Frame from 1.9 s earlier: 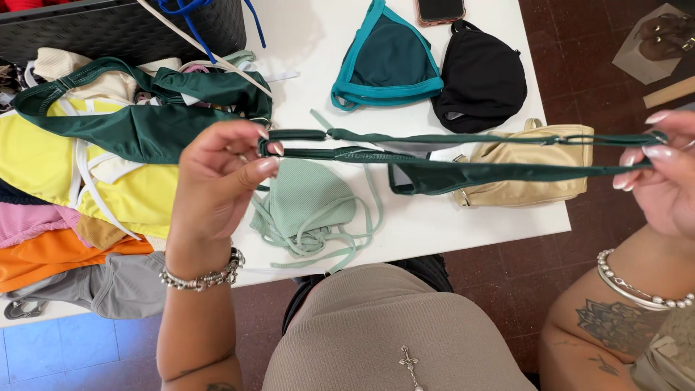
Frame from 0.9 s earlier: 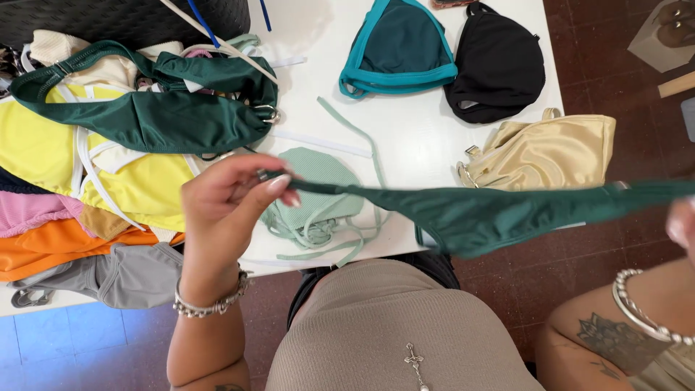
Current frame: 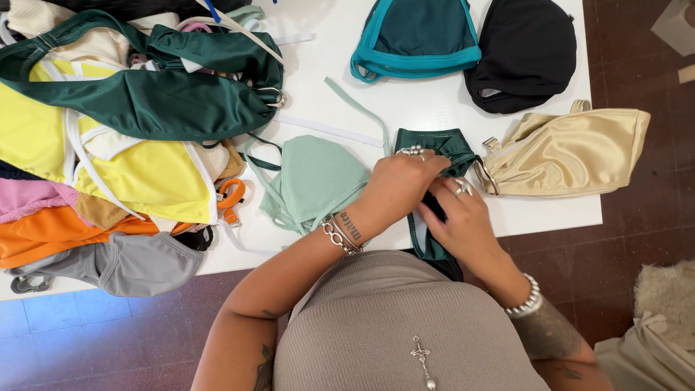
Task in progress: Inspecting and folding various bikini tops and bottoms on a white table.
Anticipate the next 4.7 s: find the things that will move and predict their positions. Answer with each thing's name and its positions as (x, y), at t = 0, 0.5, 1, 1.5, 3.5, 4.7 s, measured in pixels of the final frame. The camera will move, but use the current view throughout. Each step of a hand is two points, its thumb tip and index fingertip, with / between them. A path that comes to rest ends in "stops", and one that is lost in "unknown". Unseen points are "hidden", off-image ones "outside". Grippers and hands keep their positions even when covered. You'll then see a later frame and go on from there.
dark green bikini bottom: (434, 157) (437, 168) (421, 158) (431, 154) hidden (609, 178)
dark green bikini top with metal ring: (163, 96) (163, 96) (163, 96) (163, 96) (160, 84) (359, 90)
left hand: (433, 169)/(447, 162) (427, 170)/(446, 160) (416, 162)/(410, 129) (403, 147)/(421, 139) (217, 114)/(230, 101) (266, 41)/(254, 52)
right hand: (417, 199)/(424, 185) (443, 244)/(433, 233) (427, 144)/(440, 115) (415, 143)/(438, 112) unknown

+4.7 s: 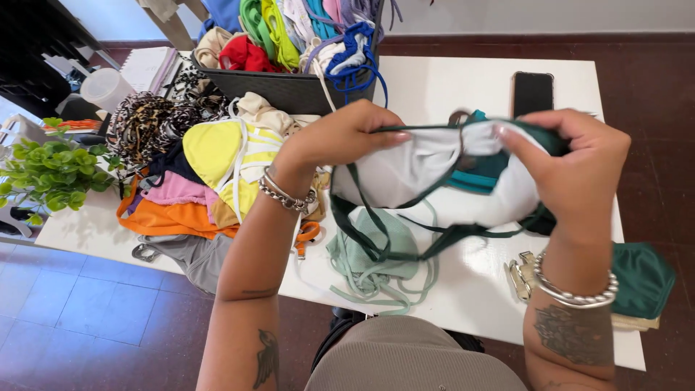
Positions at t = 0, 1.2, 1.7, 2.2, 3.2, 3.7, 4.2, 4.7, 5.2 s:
dark green bikini top with metal ring: (451, 174) (449, 184) (467, 176) (464, 147) (463, 156) (449, 141) (480, 187) (483, 210) (470, 213)
left hand: (408, 137)/(398, 141) (423, 114)/(444, 134) (458, 163)/(455, 141) (455, 166)/(455, 126) (451, 190)/(449, 141) (469, 184)/(465, 126) (466, 198)/(452, 157) (424, 163)/(438, 152) (433, 173)/(422, 155)
right hand: (496, 133)/(515, 121) (447, 184)/(462, 168) (488, 141)/(504, 145) (492, 149)/(516, 122) (627, 179)/(575, 146) (449, 211)/(493, 143) (500, 186)/(486, 145) (499, 167)/(481, 153) (486, 164)/(481, 175)

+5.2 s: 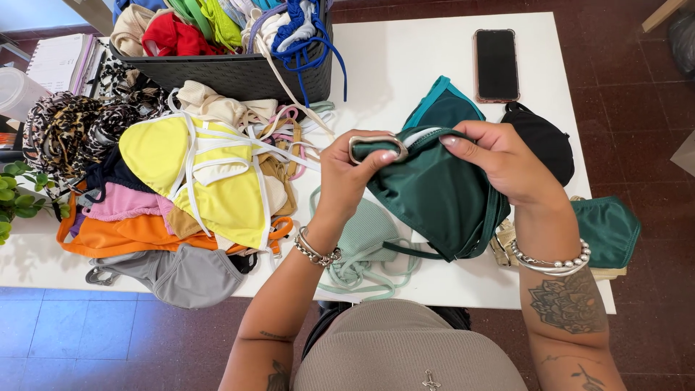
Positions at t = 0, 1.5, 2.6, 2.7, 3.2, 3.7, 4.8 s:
dark green bikini top with metal ring: (437, 193) (442, 162) (438, 151) (456, 149) (576, 198) (610, 234) (593, 222)
left hand: (394, 156)/(381, 137) (406, 158)/(424, 143) (442, 165)/(433, 145) (463, 168)/(452, 145) (529, 225)/(541, 212) (579, 246)/(581, 226) (530, 250)/(544, 218)
right hand: (448, 139)/(445, 152) (417, 215)/(405, 184) (445, 187)/(457, 144) (465, 157)/(478, 135) (647, 193)/(631, 169) (618, 223)/(596, 210) (585, 220)/(587, 208)

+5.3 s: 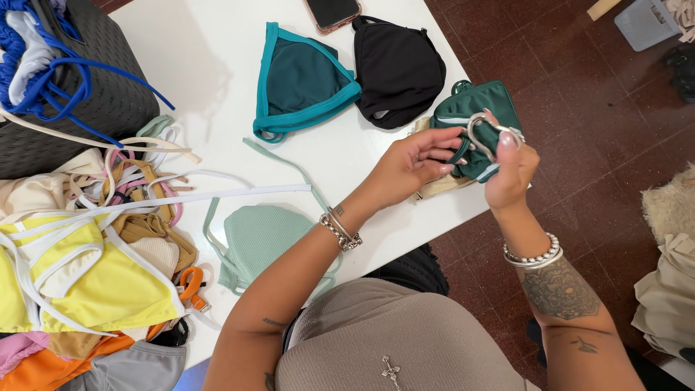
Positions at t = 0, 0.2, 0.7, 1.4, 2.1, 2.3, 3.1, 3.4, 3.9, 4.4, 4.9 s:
dark green bikini top with metal ring: (478, 130) (478, 129) (468, 130) (455, 132) (430, 160) (430, 160) (430, 160) (430, 160) (430, 160) hidden hidden
dark woven basket of swimwear: (67, 87) (67, 87) (67, 87) (67, 87) (67, 87) (67, 87) (67, 87) (67, 87) (67, 87) (67, 87) (34, 64)
left hand: (448, 170)/(457, 133) (453, 162)/(444, 136) (420, 164)/(414, 156) (391, 179)/(399, 155) (286, 273)/(285, 248) (237, 300)/(237, 289) (221, 302)/(218, 299) (223, 303)/(220, 298) (193, 302)/(193, 302) outside outside
right hand: (504, 141)/(480, 136) (516, 134)/(483, 132) (433, 172)/(438, 157) (431, 166)/(429, 143) (310, 216)/(323, 229) (290, 237)/(306, 245) (303, 258)/(305, 263) (298, 264)/(299, 268) (257, 262)/(257, 263) (11, 182)/outside (71, 125)/(51, 92)

